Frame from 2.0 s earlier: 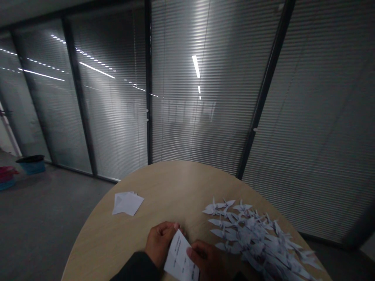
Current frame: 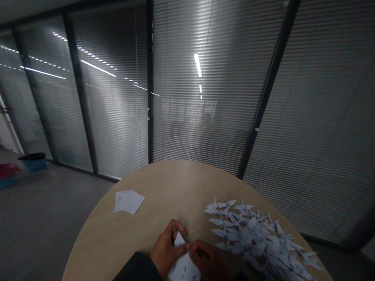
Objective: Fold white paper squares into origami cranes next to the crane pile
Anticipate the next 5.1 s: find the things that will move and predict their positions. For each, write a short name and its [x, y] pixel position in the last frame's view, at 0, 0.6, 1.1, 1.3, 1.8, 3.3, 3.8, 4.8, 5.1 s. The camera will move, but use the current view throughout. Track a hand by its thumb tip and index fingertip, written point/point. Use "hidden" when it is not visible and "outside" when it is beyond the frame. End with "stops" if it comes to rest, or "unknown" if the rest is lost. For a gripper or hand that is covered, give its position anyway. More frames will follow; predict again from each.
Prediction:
printed white origami paper: [184, 264] [182, 256] [184, 259] [182, 254] [185, 254] [189, 254] [188, 250] [184, 236] [186, 234]
left hand: [191, 245]/[183, 234] [188, 233]/[178, 226] [191, 236]/[180, 227] [187, 233]/[177, 224] [186, 233]/[178, 223] [190, 238]/[188, 234] [188, 233]/[192, 239] [182, 225]/[186, 228] [186, 227]/[191, 230]
right hand: [189, 249]/[191, 261] [193, 245]/[192, 252] [194, 246]/[193, 253] [193, 244]/[191, 250] [198, 240]/[197, 248] [201, 235]/[199, 245] [198, 238]/[195, 226] [188, 255]/[184, 252] [192, 244]/[192, 247]

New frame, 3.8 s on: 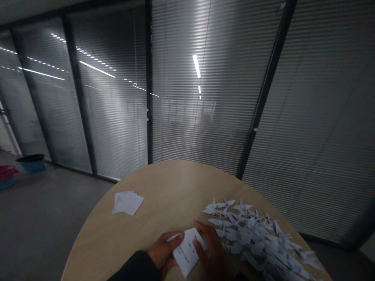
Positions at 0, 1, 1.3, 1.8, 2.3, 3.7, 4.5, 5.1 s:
printed white origami paper: [187, 250] [183, 236] [185, 234] [188, 236] [188, 236] [189, 239] [194, 237] [196, 235]
left hand: [187, 233]/[191, 239] [181, 225]/[184, 228] [184, 227]/[190, 230] [186, 230]/[194, 233] [192, 246]/[190, 241] [190, 240]/[184, 241] [192, 242]/[185, 234] [188, 236]/[184, 231]
right hand: [197, 238]/[194, 226] [186, 255]/[183, 252] [191, 244]/[190, 247] [194, 241]/[195, 245] [196, 241]/[200, 248] unknown

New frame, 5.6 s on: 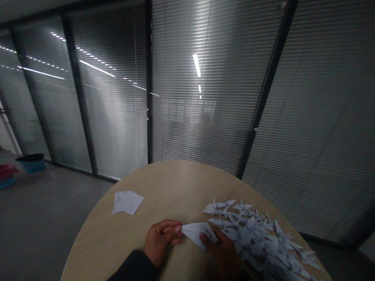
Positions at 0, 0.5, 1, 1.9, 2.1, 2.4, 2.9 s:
left hand: [183, 228]/[182, 227] [177, 220]/[176, 220] [187, 237]/[191, 236] [183, 226]/[188, 220] [182, 227]/[187, 218] [183, 226]/[182, 209] [190, 236]/[196, 248]
right hand: [202, 231]/[201, 232] [205, 229]/[205, 227] [199, 236]/[199, 238] [200, 234]/[200, 237] [200, 234]/[201, 238] [200, 234]/[200, 238] [197, 236]/[199, 243]

